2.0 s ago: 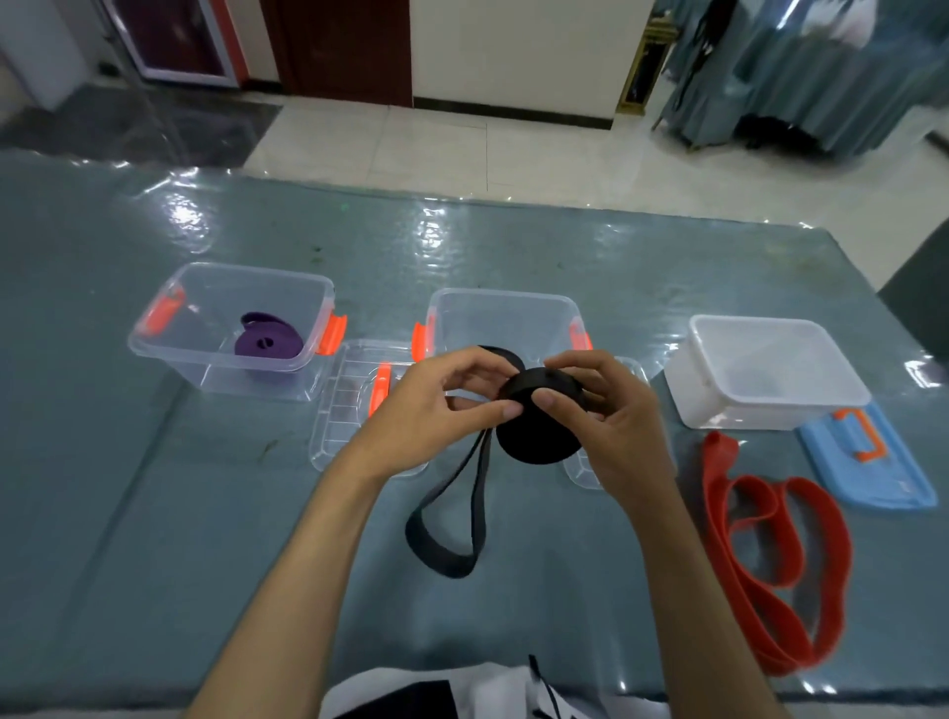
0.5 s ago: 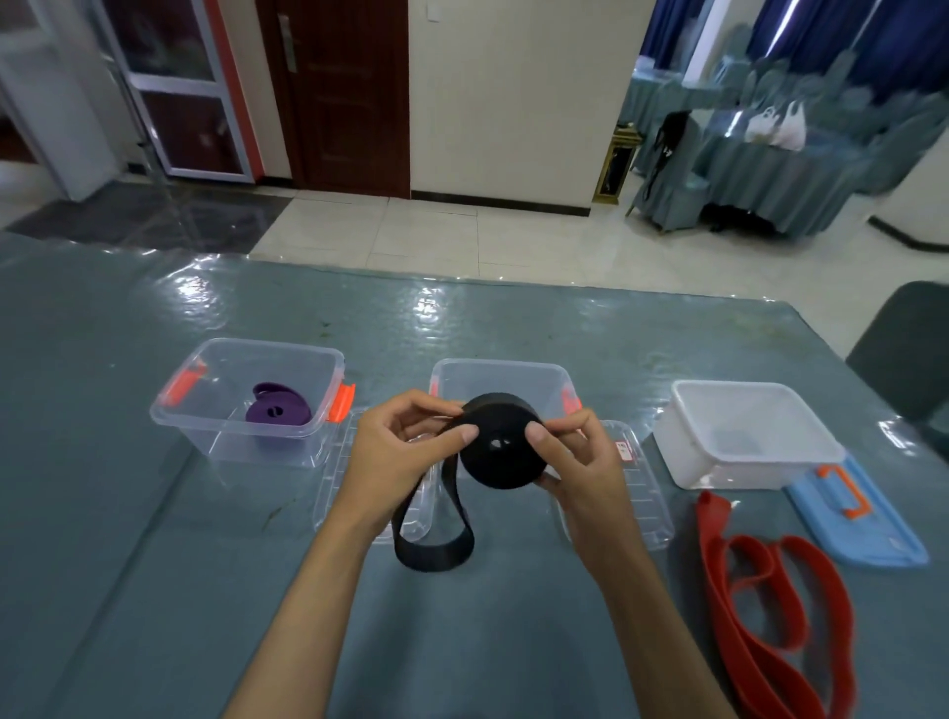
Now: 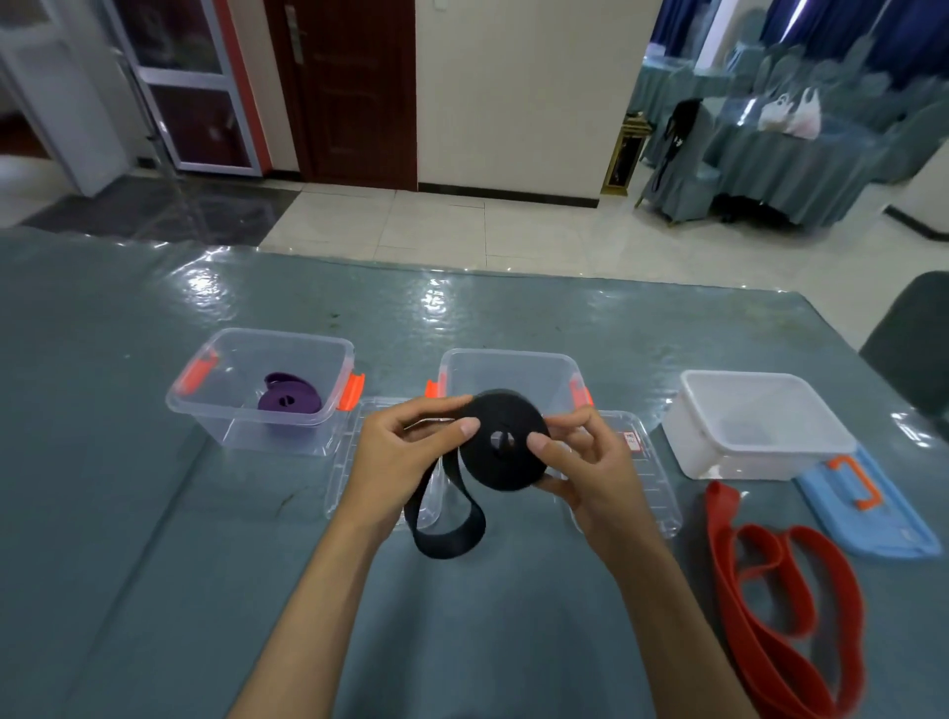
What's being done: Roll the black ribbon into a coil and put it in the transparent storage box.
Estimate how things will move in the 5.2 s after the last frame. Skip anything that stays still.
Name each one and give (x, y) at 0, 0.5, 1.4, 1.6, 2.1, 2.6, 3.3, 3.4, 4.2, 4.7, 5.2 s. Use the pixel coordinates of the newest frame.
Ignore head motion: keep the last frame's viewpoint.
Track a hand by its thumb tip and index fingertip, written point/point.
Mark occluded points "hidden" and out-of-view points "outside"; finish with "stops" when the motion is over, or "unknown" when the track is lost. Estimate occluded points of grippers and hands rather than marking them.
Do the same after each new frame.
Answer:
black ribbon: (500, 446) (493, 451) (513, 421) (518, 412) (512, 415) (519, 410) (518, 397) (518, 401) (524, 401) (542, 441) (543, 404)
left hand: (476, 423)/(470, 398) (479, 406)/(465, 393) (477, 410)/(475, 387) (479, 398)/(466, 387) (477, 403)/(462, 397) (484, 401)/(468, 399) (504, 375)/(497, 374) (501, 381)/(494, 379) (507, 375)/(486, 352) (523, 420)/(507, 399) (518, 382)/(506, 372)
right hand: (528, 437)/(543, 434) (506, 448)/(529, 412) (531, 412)/(543, 394) (536, 408)/(555, 398) (543, 415)/(556, 431) (540, 424)/(551, 399) (533, 401)/(543, 391) (530, 408)/(540, 395) (536, 399)/(542, 371) (557, 439)/(557, 402) (560, 398)/(560, 370)

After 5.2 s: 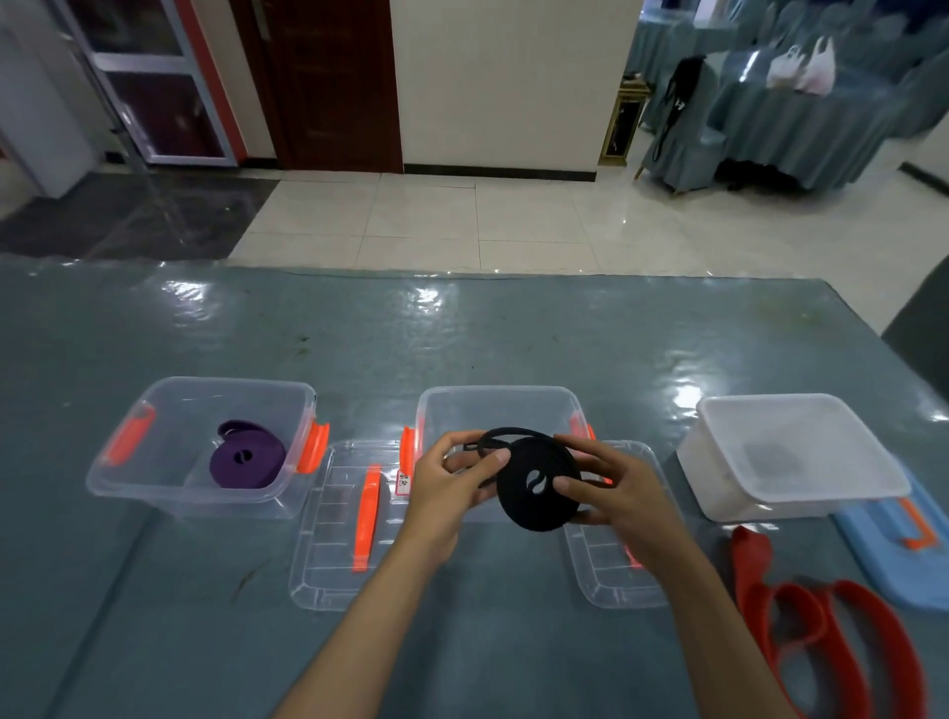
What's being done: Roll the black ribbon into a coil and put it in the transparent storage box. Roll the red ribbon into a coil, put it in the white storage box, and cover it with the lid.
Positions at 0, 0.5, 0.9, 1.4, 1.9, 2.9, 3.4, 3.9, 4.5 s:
black ribbon: (535, 482) (505, 456) (494, 464) stops
red ribbon: (816, 626) (816, 626) (816, 626) (816, 626) (816, 626) (816, 626) (718, 677) (710, 680) (735, 690)
left hand: (503, 456)/(489, 439) (489, 439)/(475, 434) (481, 448)/(473, 444) (482, 441)/(464, 442) (487, 502)/(490, 489) (728, 631)/(718, 614) (756, 568)/(743, 571) (780, 570)/(773, 565) (749, 573)/(755, 580)
right hand: (556, 482)/(555, 438) (526, 441)/(521, 443) (514, 453)/(511, 460) (513, 449)/(513, 451) (582, 529)/(576, 512) (880, 696)/(862, 679) (864, 661)/(830, 619) (845, 640)/(838, 632) (870, 619)/(895, 623)

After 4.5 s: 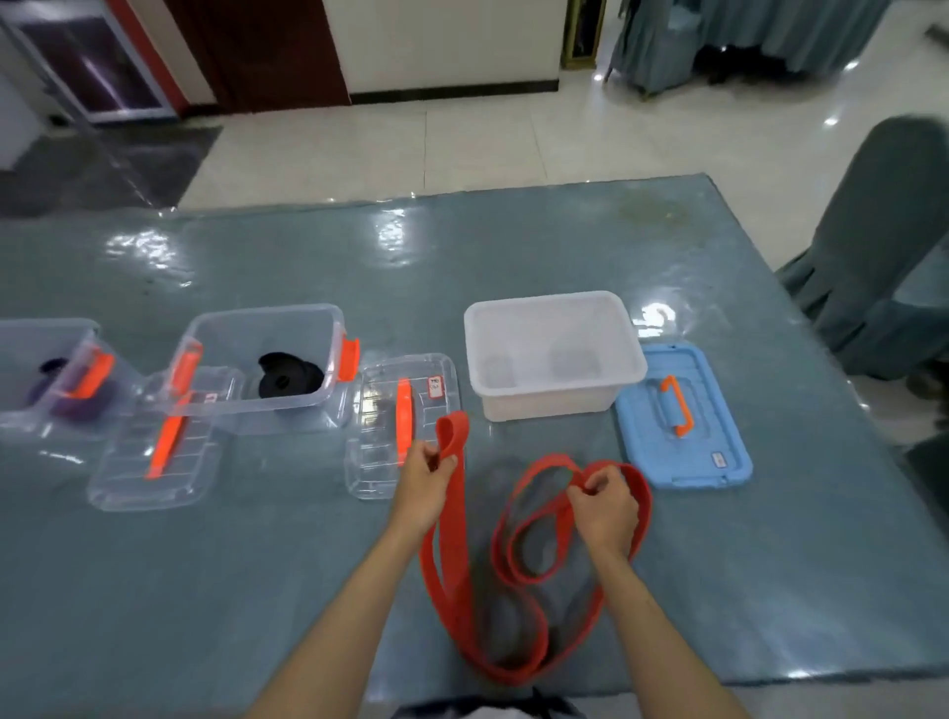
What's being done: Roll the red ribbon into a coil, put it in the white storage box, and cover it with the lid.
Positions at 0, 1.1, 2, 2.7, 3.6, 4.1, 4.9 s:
red ribbon: (516, 566) (534, 536) (529, 492) (537, 490) (533, 497) (528, 477) (538, 474)
left hand: (450, 459)/(441, 463) (563, 482)/(527, 480) (567, 420)/(530, 412) (551, 404)/(526, 383) (527, 385)/(534, 342) (509, 361)/(489, 345) (535, 388)/(511, 353)
right hand: (573, 494)/(583, 495) (535, 462)/(542, 442) (552, 394)/(566, 388) (558, 386)/(538, 401) (542, 377)/(546, 345) (518, 385)/(538, 368) (539, 360)/(547, 334)

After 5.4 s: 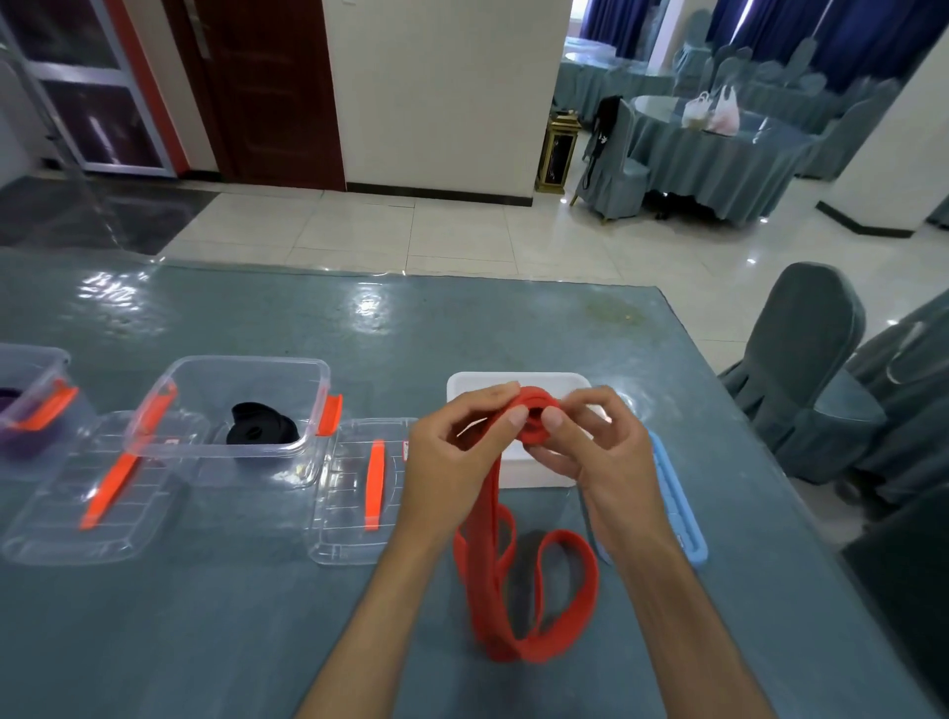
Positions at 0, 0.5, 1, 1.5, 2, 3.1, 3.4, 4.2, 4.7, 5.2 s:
red ribbon: (492, 519) (490, 507) (498, 506) (507, 473) (511, 436) (527, 414) (531, 402) (535, 390) (528, 381) (528, 396)
left hand: (514, 413)/(514, 390) (512, 411)/(488, 391) (517, 425)/(508, 387) (531, 385)/(522, 344) (538, 356)/(524, 301) (542, 410)/(506, 347) (539, 391)/(525, 340) (526, 390)/(516, 342) (509, 387)/(498, 338) (522, 386)/(506, 331)
right hand: (547, 409)/(558, 410) (542, 411)/(547, 392) (540, 415)/(546, 387) (560, 363)/(568, 359) (564, 326)/(572, 312) (538, 393)/(578, 384) (568, 367)/(574, 364) (563, 363)/(576, 339) (564, 367)/(567, 349) (552, 389)/(573, 385)

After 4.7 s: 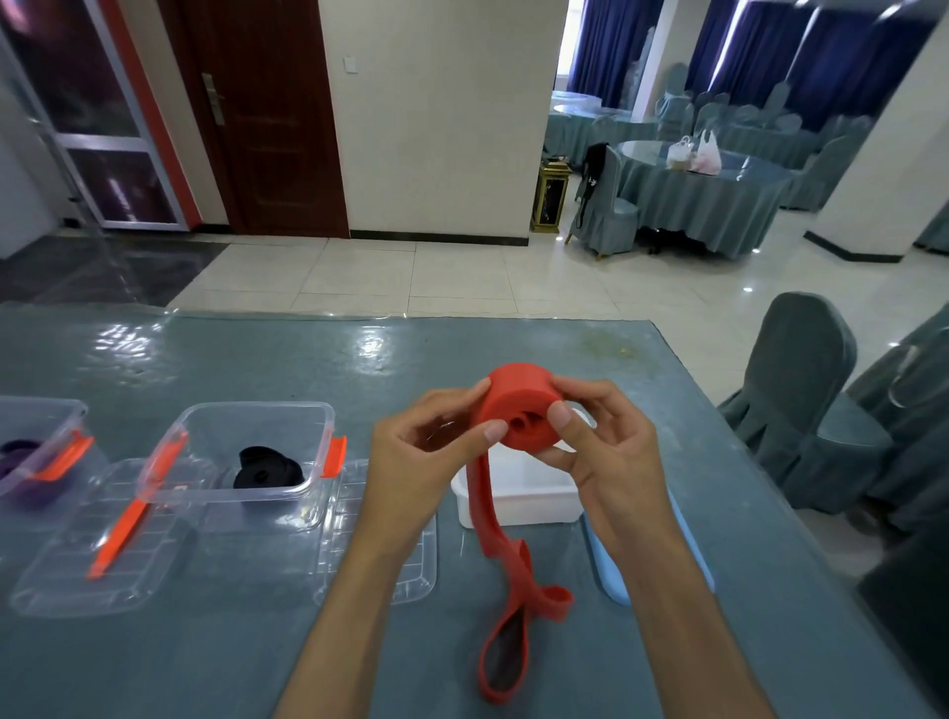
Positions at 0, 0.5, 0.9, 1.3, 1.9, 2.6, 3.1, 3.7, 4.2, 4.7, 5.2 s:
red ribbon: (516, 420) (517, 434) (531, 418) (558, 386) (563, 394) (539, 419) (541, 416) (537, 418) (548, 421) (547, 435) (517, 433)
left hand: (499, 426)/(488, 381) (510, 425)/(494, 374) (523, 424)/(510, 365) (552, 381)/(533, 340) (557, 398)/(529, 357) (515, 407)/(506, 379) (521, 415)/(514, 370) (516, 415)/(504, 373) (532, 421)/(514, 374) (540, 427)/(517, 385) (514, 414)/(492, 385)
right hand: (547, 406)/(551, 389) (539, 427)/(559, 422) (558, 404)/(565, 379) (590, 364)/(596, 343) (609, 377)/(615, 363) (574, 408)/(582, 374) (574, 397)/(584, 352) (572, 404)/(580, 382) (574, 406)/(603, 397) (581, 414)/(601, 410) (548, 426)/(565, 409)

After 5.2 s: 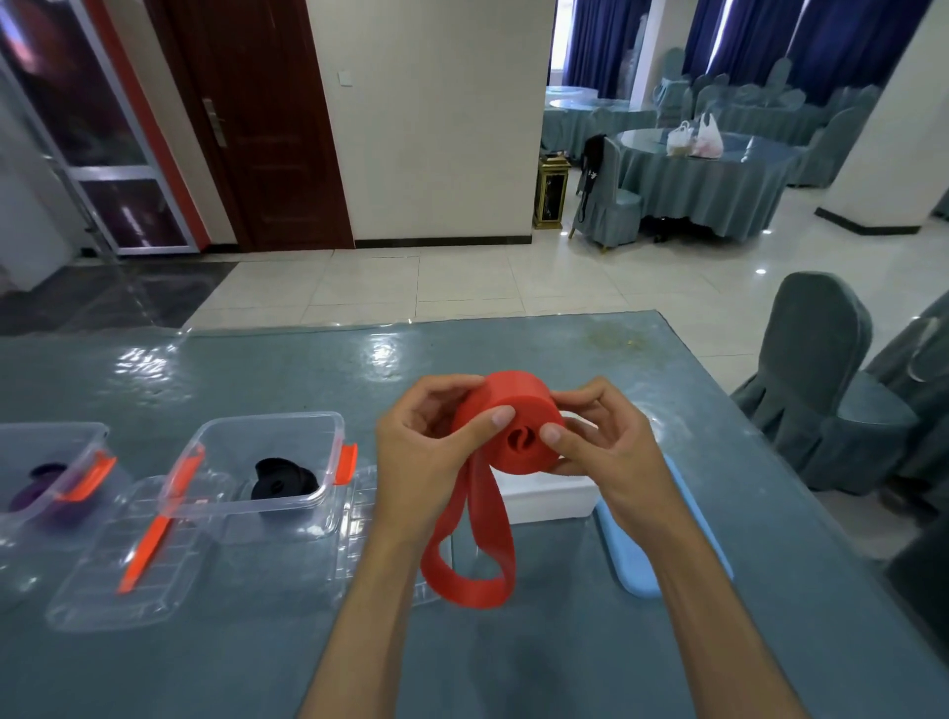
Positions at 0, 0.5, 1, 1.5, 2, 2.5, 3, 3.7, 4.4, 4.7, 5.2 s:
red ribbon: (512, 430) (521, 423) (532, 418) (520, 424) (519, 427) (517, 435) (513, 454) (529, 452) (573, 440) (568, 440) (536, 471)
left hand: (507, 411)/(485, 384) (505, 408)/(489, 379) (509, 406)/(501, 378) (504, 417)/(492, 375) (505, 412)/(489, 374) (505, 420)/(483, 385) (509, 429)/(480, 383) (446, 531)/(435, 504) (426, 560)/(435, 548) (427, 567)/(451, 547) (512, 452)/(514, 422)
right hand: (542, 421)/(558, 403) (544, 411)/(568, 393) (564, 406)/(575, 384) (543, 423)/(562, 407) (553, 415)/(562, 398) (540, 434)/(566, 395) (538, 428)/(541, 375) (544, 430)/(547, 390) (585, 417)/(600, 388) (578, 423)/(584, 385) (536, 463)/(534, 416)

